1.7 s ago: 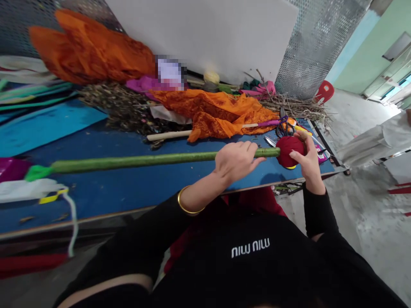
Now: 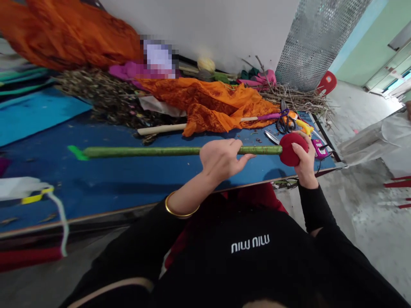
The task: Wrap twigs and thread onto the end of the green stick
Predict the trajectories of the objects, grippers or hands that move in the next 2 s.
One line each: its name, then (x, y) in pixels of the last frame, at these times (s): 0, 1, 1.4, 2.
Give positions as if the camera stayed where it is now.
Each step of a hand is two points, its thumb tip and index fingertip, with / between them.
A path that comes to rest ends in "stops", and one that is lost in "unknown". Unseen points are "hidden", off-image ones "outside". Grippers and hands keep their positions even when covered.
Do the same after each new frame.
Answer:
green stick with red yarn ball end: (195, 151) (202, 147) (201, 150) (205, 154)
left hand: (254, 154)/(237, 154) (258, 147)/(242, 148) (258, 148)/(241, 150) (255, 150)/(238, 152)
right hand: (291, 145)/(294, 135) (298, 159)/(314, 129) (312, 152)/(321, 133) (299, 142)/(299, 129)

